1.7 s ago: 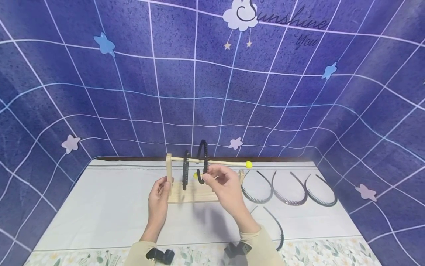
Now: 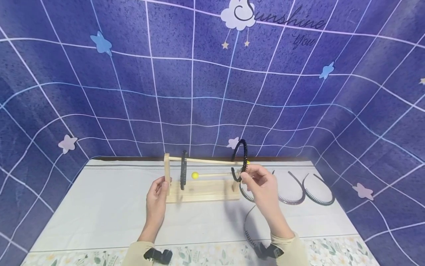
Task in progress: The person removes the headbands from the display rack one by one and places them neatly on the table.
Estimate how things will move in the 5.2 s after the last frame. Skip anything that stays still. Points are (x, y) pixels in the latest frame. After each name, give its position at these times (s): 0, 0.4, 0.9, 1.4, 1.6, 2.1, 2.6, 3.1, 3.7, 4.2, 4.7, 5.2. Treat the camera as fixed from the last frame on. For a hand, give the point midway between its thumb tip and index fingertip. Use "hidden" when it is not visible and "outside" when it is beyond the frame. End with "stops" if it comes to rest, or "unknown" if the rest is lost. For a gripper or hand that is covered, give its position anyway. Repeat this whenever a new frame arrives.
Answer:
black toothed headband: (240, 160) (249, 161) (258, 166) (267, 171) (271, 174) (273, 182) (281, 190) (285, 201) (294, 209) (301, 217) (304, 228) (305, 231)
right hand: (238, 174) (248, 175) (256, 180) (263, 187) (267, 190) (272, 198) (283, 207) (292, 217) (304, 226) (313, 235) (319, 244) (318, 246)

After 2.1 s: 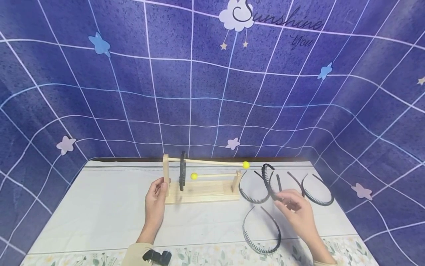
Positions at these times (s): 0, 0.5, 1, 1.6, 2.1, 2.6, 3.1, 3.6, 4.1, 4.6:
black toothed headband: (272, 183) (280, 190) (284, 202) (293, 210) (300, 218) (303, 229) stops
right hand: (271, 199) (282, 207) (291, 218) (303, 226) (312, 235) (318, 245) (317, 246) (317, 248) (317, 243) (309, 226)

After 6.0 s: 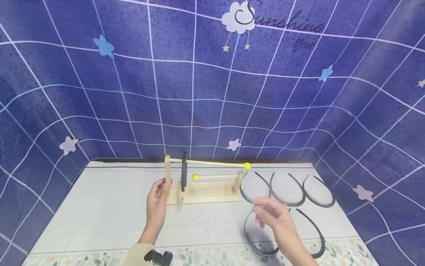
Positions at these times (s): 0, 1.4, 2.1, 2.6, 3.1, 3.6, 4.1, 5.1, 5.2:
black toothed headband: (184, 171) (184, 171) (184, 171) (185, 170) (190, 166) (193, 162) (198, 157) (217, 153) (219, 153)
right hand: (249, 206) (197, 181) (182, 176) (177, 180) (183, 175) (190, 170) (197, 166) (216, 163) (218, 162)

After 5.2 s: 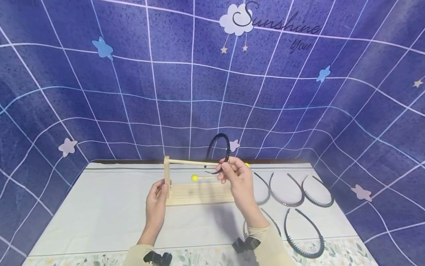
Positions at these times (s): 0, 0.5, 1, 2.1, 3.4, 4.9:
black toothed headband: (218, 154) (227, 155) (237, 155) (254, 157) (282, 174) (315, 197)
right hand: (217, 163) (226, 164) (236, 164) (253, 167) (275, 185) (318, 214)

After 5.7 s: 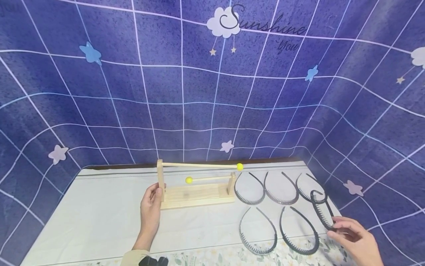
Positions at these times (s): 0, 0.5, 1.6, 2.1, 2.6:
black toothed headband: (323, 211) (329, 218) (335, 230) stops
right hand: (326, 230) (334, 237) (346, 244) (350, 244) (344, 238)

